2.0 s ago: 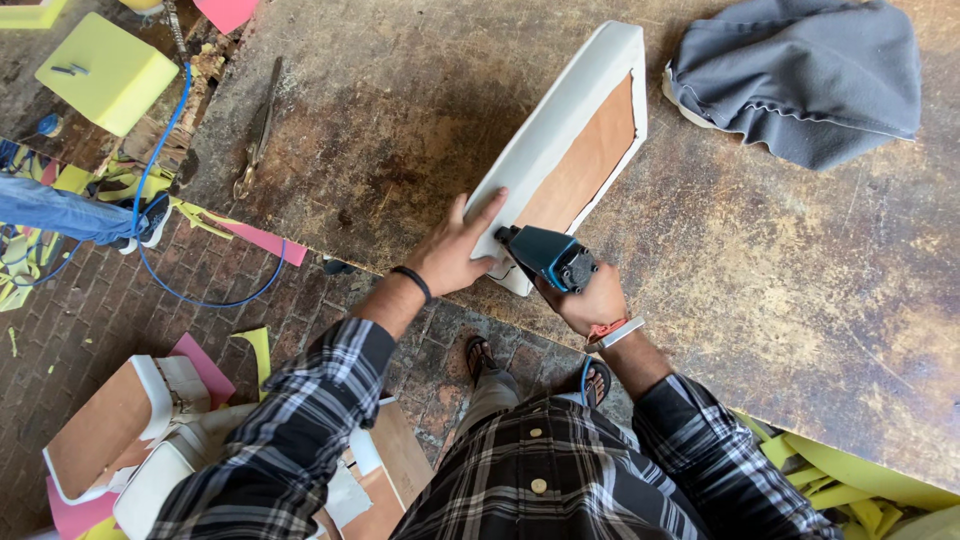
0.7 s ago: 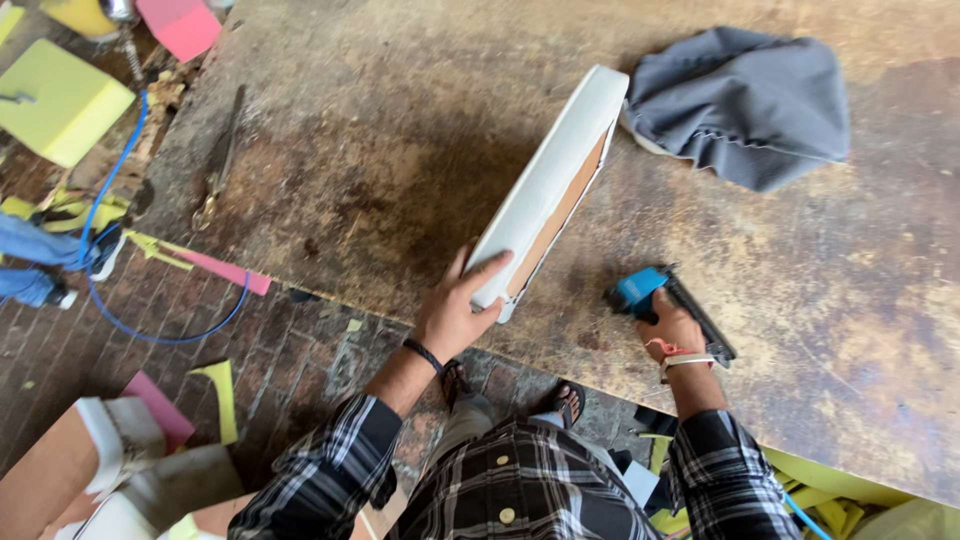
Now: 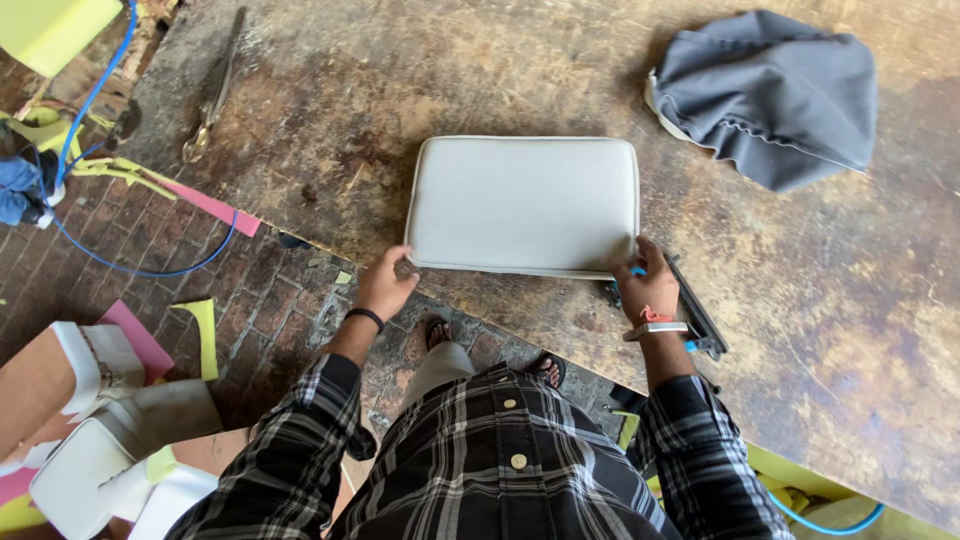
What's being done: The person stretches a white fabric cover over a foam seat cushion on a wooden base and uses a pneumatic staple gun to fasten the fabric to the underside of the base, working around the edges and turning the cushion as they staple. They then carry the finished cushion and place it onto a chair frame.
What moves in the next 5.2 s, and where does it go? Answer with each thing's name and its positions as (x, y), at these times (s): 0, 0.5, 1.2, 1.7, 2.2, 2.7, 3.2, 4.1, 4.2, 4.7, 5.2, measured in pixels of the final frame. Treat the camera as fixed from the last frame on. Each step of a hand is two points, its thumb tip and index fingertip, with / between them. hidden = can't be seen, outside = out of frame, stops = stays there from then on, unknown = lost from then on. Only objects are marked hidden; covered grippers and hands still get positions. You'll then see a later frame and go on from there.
white upholstered seat cushion: (522, 206) (475, 210) (467, 213) (467, 218) (464, 212) (461, 213) (464, 209) (483, 217) (488, 220) (488, 214) (480, 205)
left hand: (421, 272)/(412, 242) (371, 213)/(365, 210) (516, 191)/(535, 155) (494, 180)/(505, 159) (501, 171)/(504, 154) (559, 175)/(568, 170) (558, 171)/(565, 165) (390, 223)/(374, 192) (391, 229)/(383, 206) (390, 209)/(391, 203) (385, 242)/(366, 206)
right hand: (618, 261)/(641, 233) (553, 263)/(576, 259) (478, 244)/(521, 206) (536, 180)/(561, 172) (567, 187)/(581, 194) (563, 177)/(575, 173) (526, 301)/(546, 293) (464, 251)/(480, 203) (468, 252)/(486, 205) (471, 250)/(489, 200) (475, 248)/(482, 199)

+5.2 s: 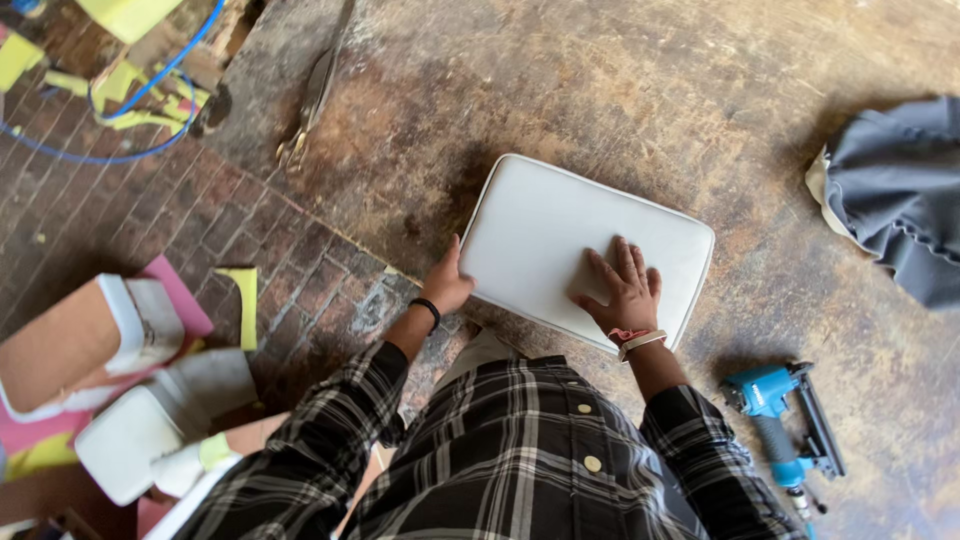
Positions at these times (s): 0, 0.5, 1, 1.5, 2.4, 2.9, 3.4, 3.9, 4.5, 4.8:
white upholstered seat cushion: (585, 255) (586, 251) (590, 258) (591, 257) (545, 251) (374, 392) (383, 506) (415, 459) (336, 492) (381, 478)
left hand: (476, 276)/(456, 230) (463, 296)/(443, 255) (494, 303)/(514, 257) (492, 298)/(513, 258) (445, 256)/(430, 251) (337, 502)/(350, 483) outside (430, 525)/(444, 530) outside (402, 535)/outside
right hand: (573, 300)/(589, 249) (523, 300)/(521, 254) (519, 313)/(522, 255) (520, 310)/(524, 274) (624, 266)/(664, 252) (404, 315)/(393, 275) (379, 431)/(369, 412) (384, 401)/(379, 388) (316, 448)/(303, 430) (351, 433)/(342, 413)

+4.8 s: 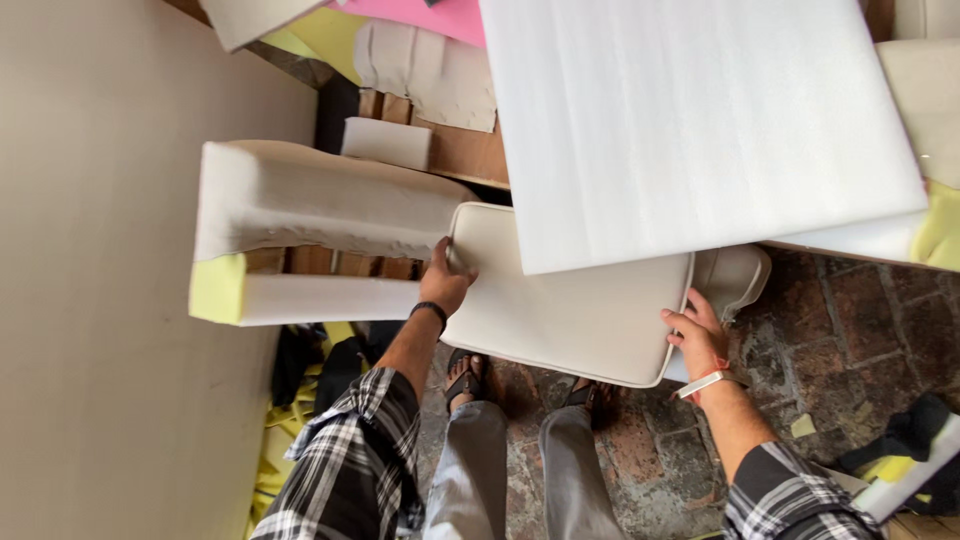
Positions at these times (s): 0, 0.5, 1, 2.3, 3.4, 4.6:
white upholstered seat cushion: (567, 295) (567, 288) (541, 284) (524, 288) (573, 271) (565, 279)
left hand: (475, 271)/(444, 233) (471, 281)/(449, 221) (530, 317)/(501, 246) (535, 347)/(495, 267) (507, 305)/(498, 327) (497, 318)/(490, 324)
right hand: (666, 311)/(690, 289) (632, 331)/(674, 293) (613, 338)/(659, 297) (571, 317)/(604, 253) (524, 254)/(541, 183) (517, 213)/(561, 186)

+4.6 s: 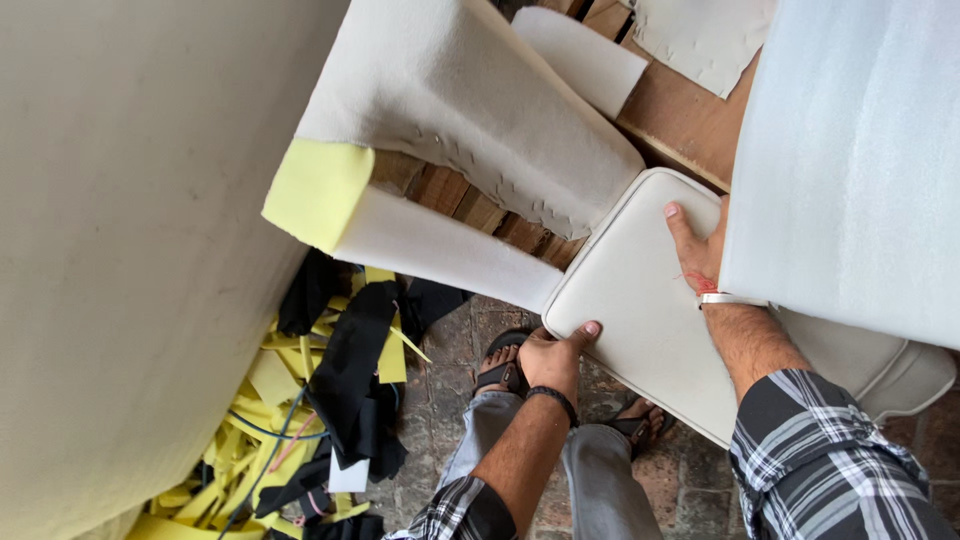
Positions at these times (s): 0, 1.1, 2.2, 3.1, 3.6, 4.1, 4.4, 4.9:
white upholstered seat cushion: (694, 307) (700, 321) (733, 333) (728, 326) (734, 320) (718, 322) (772, 363) (844, 452)
left hand: (594, 324)/(572, 324) (635, 364)/(577, 350) (780, 341)/(782, 268) (784, 282)/(766, 272) (793, 295)/(778, 280) (649, 357)/(701, 324) (681, 393)/(679, 368) outside
right hand: (663, 209)/(724, 193) (790, 283)/(828, 266) (664, 406)/(713, 412) (640, 392)/(647, 396) (684, 346)/(735, 323) (703, 345)/(744, 346) (694, 433)/(720, 423) outside

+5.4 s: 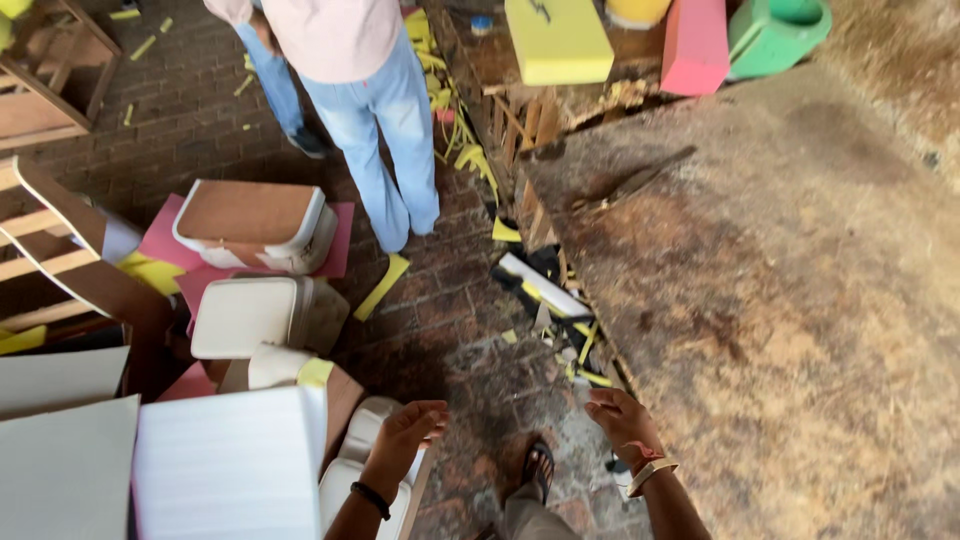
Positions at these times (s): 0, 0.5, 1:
left hand: (435, 411)/(445, 407) (481, 274)/(487, 274) (523, 111)/(523, 129)
right hand: (590, 405)/(592, 391) (602, 295)/(600, 287) (588, 185)/(590, 183)

